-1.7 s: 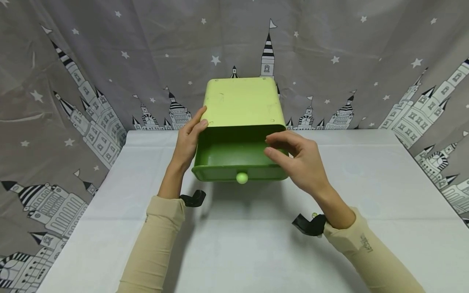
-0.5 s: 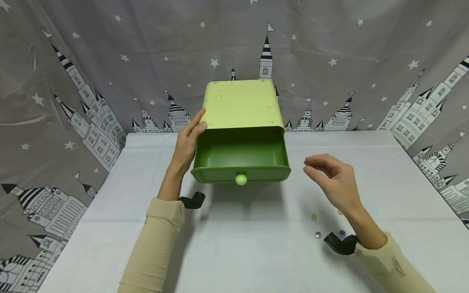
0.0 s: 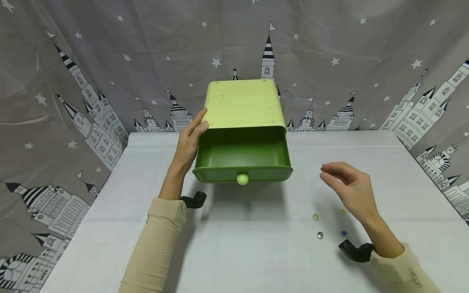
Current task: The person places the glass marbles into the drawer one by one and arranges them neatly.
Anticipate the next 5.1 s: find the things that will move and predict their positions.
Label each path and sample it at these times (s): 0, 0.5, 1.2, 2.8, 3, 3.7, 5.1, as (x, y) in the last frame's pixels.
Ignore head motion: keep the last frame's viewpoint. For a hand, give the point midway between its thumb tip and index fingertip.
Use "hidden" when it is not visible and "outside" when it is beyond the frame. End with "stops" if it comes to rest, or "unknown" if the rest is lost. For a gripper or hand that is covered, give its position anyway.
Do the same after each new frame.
yellow glass marble: (343, 212) (343, 212) (343, 212) (343, 211) (343, 210) (343, 208) (345, 201)
right hand: (313, 172) (328, 184) (333, 196) (331, 211) (331, 210) (330, 209) (334, 200)

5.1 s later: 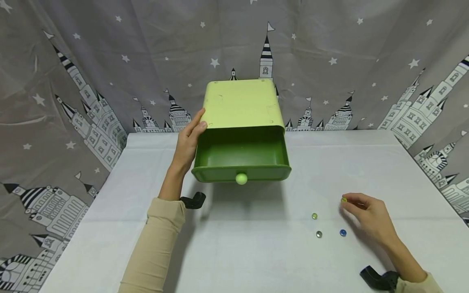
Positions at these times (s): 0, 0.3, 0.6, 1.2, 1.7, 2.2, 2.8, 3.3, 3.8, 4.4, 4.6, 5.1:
yellow glass marble: (344, 200) (346, 195) (341, 194) (333, 188) (315, 171) (287, 153) (264, 143) hidden hidden hidden hidden hidden
right hand: (333, 199) (333, 195) (330, 194) (320, 188) (304, 173) (277, 157) (254, 147) (255, 145) (256, 147) (262, 152) (269, 156) (295, 168)

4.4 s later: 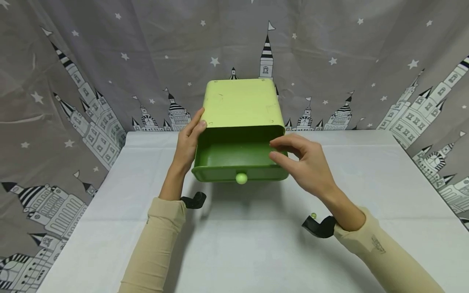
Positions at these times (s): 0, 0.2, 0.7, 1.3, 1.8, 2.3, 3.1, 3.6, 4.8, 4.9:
right hand: (262, 152) (269, 156) (295, 168) (314, 183) (316, 190) (316, 194) (308, 204) (304, 211) stops

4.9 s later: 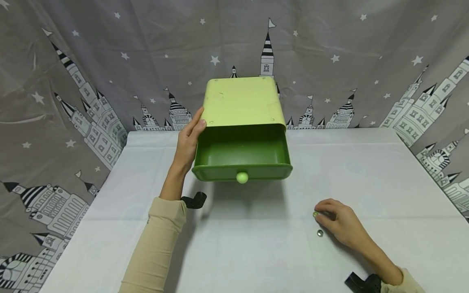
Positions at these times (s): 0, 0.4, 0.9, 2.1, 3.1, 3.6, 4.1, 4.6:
light green glass marble: (315, 214) (316, 213) (316, 212) (317, 211) (323, 199) (322, 184) (310, 167) (289, 151)
right hand: (305, 213) (306, 214) (305, 214) (305, 211) (312, 200) (313, 187) (300, 170) (279, 154)

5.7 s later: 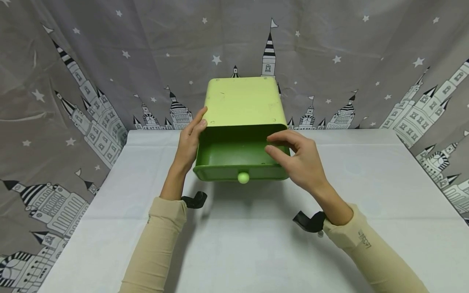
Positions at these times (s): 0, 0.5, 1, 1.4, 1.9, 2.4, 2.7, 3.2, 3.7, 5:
right hand: (259, 146) (261, 147) (267, 152) (279, 158) (308, 164) (333, 174) (342, 179) (338, 194) (332, 204) (325, 224)

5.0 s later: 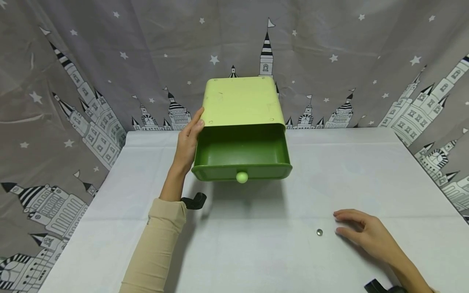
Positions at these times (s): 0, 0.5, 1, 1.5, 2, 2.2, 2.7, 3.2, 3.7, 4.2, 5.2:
blue glass marble: hidden (343, 230) (342, 229) (341, 226) (342, 224) (342, 224) (344, 216) (343, 205) (335, 191) (314, 163) (265, 158)
right hand: (324, 223) (325, 227) (326, 228) (326, 225) (327, 222) (327, 221) (330, 213) (329, 204) (321, 192) (300, 166) (254, 146)

